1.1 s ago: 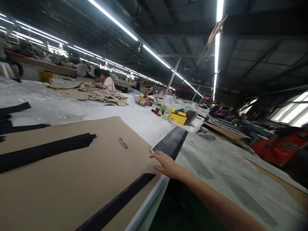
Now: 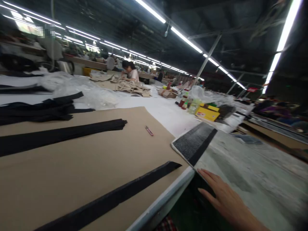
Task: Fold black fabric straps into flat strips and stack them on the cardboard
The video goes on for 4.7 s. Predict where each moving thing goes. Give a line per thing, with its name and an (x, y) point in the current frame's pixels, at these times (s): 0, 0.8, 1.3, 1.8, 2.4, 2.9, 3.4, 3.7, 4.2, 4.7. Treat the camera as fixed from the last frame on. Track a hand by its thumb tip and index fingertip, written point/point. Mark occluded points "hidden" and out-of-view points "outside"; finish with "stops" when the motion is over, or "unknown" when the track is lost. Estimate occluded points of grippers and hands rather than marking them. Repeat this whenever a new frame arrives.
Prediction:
black fabric strap: (103, 204) (89, 218) (104, 199) (78, 213) (74, 218) (74, 219) (73, 220) (71, 221) (67, 224) (64, 227)
right hand: (201, 189)/(196, 171) outside/(93, 222) outside outside outside outside outside outside unknown

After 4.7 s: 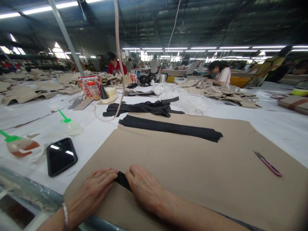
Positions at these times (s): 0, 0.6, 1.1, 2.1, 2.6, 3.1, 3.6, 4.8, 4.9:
black fabric strap: (168, 198) (170, 200) (173, 204) (180, 211) (195, 218) (195, 219) (195, 223) (206, 228) (204, 226)
left hand: (111, 184)/(119, 176) (114, 181)/(127, 174) (112, 182)/(129, 175) (110, 183)/(133, 180) (125, 187)/(140, 177) (150, 212)/(166, 199) (148, 215)/(166, 202) outside outside
right hand: (132, 179)/(128, 181) (136, 185)/(132, 183) (141, 188)/(138, 188) (171, 207)/(164, 204) (179, 214)/(173, 209) (190, 220)/(188, 218) outside outside outside

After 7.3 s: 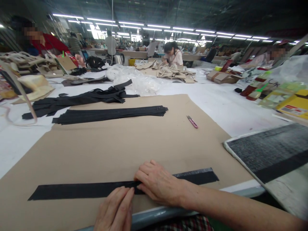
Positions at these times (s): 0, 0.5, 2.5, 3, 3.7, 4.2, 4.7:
black fabric strap: (130, 186) (131, 187) (139, 187) (140, 188) (149, 188) (153, 189) (158, 188)
left hand: (126, 203)/(134, 190) (117, 199)/(127, 181) (132, 199)/(152, 183) (135, 195)/(157, 184) unknown
right hand: (139, 189)/(140, 184) (146, 184)/(148, 187) (168, 190)/(166, 188) (173, 190)/(170, 186) (188, 189)/(184, 186) (190, 190)/(188, 189) (202, 190)/(199, 188)

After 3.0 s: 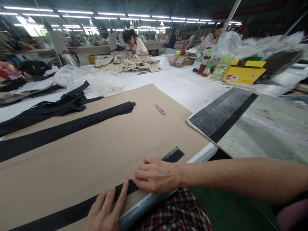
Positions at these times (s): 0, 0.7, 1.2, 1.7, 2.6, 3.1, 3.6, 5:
black fabric strap: (107, 199) (115, 195) (121, 192) (126, 190) (135, 185) (137, 184) hidden (128, 166)
right hand: (141, 185)/(140, 181) (155, 177)/(153, 175) (157, 177)/(157, 176) (168, 172)/(166, 170) (185, 164)/(180, 162) (190, 161)/(184, 159) (194, 155)/(183, 153) (174, 172)/(164, 166)

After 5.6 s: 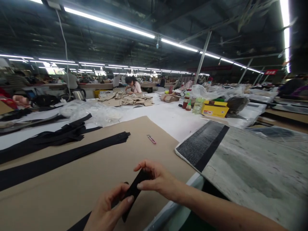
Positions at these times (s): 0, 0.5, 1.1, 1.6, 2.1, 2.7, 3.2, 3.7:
black fabric strap: (123, 200) (118, 201) (114, 202) (110, 197) (114, 200) (114, 202) (113, 200) (115, 197)
left hand: (135, 195)/(135, 197) (122, 194)/(124, 186) (118, 195)/(120, 192) (107, 189)/(108, 187) (118, 197)/(121, 190) (117, 196)/(119, 194) (116, 195)/(118, 196) (115, 191)/(117, 192)
right hand: (138, 190)/(135, 172) (132, 187)/(125, 178) (125, 195)/(114, 183) (129, 194)/(120, 180) (126, 197)/(116, 183) (124, 199)/(115, 189) (127, 198)/(121, 190) (131, 198)/(122, 188)

